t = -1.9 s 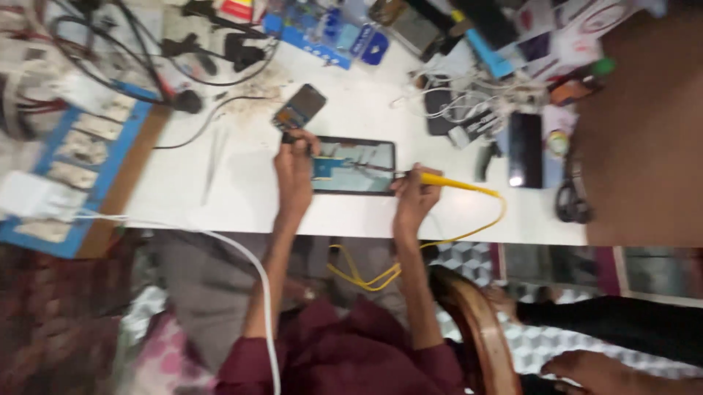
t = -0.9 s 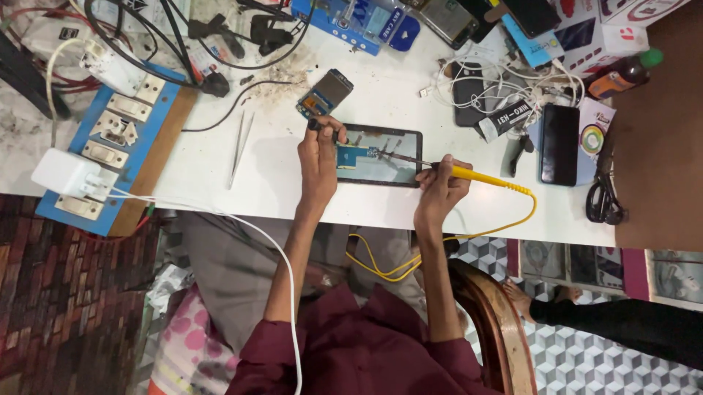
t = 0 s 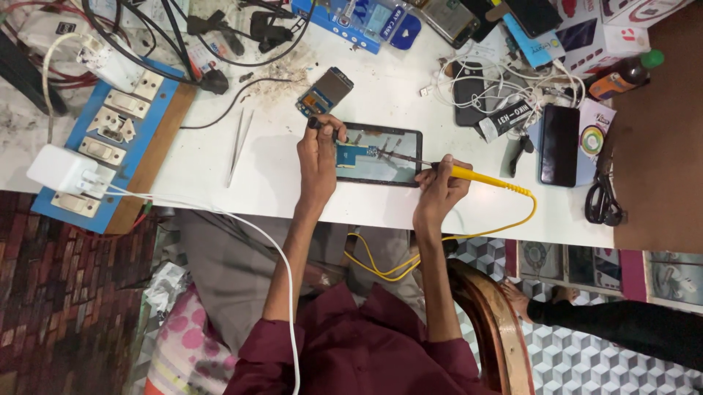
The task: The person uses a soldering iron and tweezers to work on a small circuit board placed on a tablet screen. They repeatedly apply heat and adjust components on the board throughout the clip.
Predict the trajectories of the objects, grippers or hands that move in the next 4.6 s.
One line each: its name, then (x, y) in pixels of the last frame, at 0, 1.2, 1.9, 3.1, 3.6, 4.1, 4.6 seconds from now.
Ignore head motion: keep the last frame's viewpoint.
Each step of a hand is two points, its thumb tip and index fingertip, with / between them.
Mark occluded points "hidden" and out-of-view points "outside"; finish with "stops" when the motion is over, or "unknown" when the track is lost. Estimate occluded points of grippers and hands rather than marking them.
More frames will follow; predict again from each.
yellow soldering iron: (459, 172) (461, 171) (451, 162) (439, 124) (423, 115) (410, 111) (409, 110)
green and black precision screwdriver: (321, 126) (322, 126) (324, 129) (422, 144) (407, 133) (396, 128) (395, 127)
left hand: (328, 124)/(341, 127) (327, 122)/(341, 127) (327, 121)/(337, 133) (414, 142)/(437, 130) (406, 129)/(420, 118) (392, 125)/(408, 110) (399, 122)/(405, 111)
right hand: (450, 157)/(445, 163) (450, 157)/(446, 163) (430, 148)/(432, 158) (418, 357)/(389, 280) (539, 148)/(578, 152) (531, 148)/(571, 148) (534, 143)/(575, 147)

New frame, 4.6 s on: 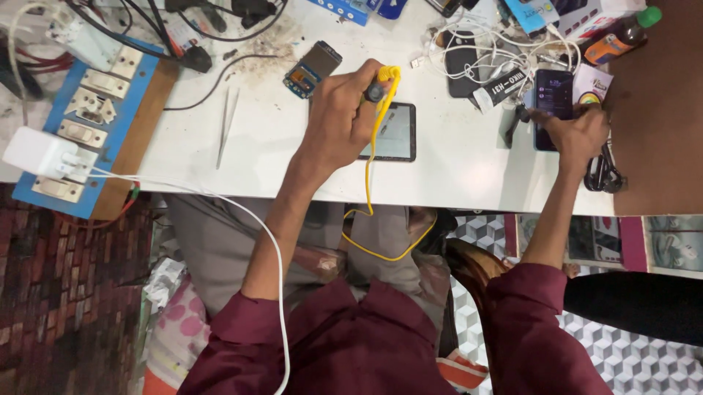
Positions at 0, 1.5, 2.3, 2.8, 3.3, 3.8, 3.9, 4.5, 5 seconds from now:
yellow soldering iron: (384, 75) (388, 67) (438, 106) (437, 134) (451, 141) (463, 147) (456, 157) stops
green and black precision screwdriver: (371, 94) (377, 91) (274, 101) (275, 107) (274, 111) (288, 116) (289, 120) (289, 119) (287, 115)
left hand: (375, 89)/(381, 76) (370, 92)/(380, 66) (275, 97)/(267, 77) (283, 107)/(292, 106) (283, 110)/(293, 107) (297, 117)/(305, 111) stops
right hand: (533, 115)/(576, 117) (359, 144)/(408, 102) (409, 101)/(417, 109) (415, 122)/(414, 132) (431, 126)/(431, 130) (465, 150)/(461, 140) (450, 147)/(452, 141) (447, 137)/(442, 150) (450, 140)/(440, 150)

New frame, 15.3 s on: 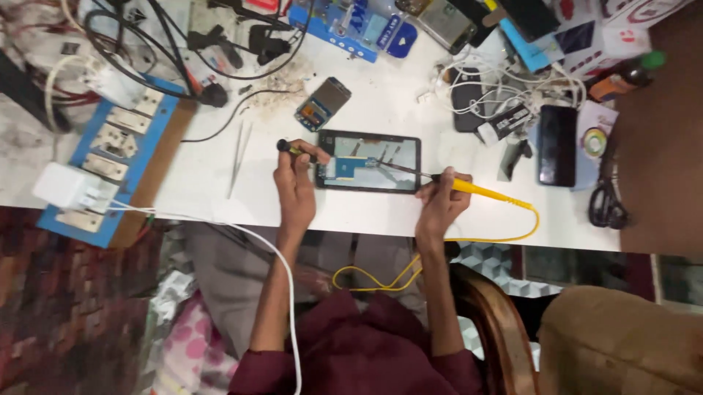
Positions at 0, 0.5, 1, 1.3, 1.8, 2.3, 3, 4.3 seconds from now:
green and black precision screwdriver: (295, 150) (289, 152) (291, 148) (288, 147) (327, 129) (349, 131) stops
small blue circuit board: (346, 167) (340, 168) (343, 166) (342, 167) (345, 168) (360, 163) stops
left hand: (303, 153)/(314, 153) (297, 150)/(307, 149) (299, 148)/(310, 147) (295, 151)/(305, 149) (334, 129)/(345, 130) (354, 134)/(362, 136) stops

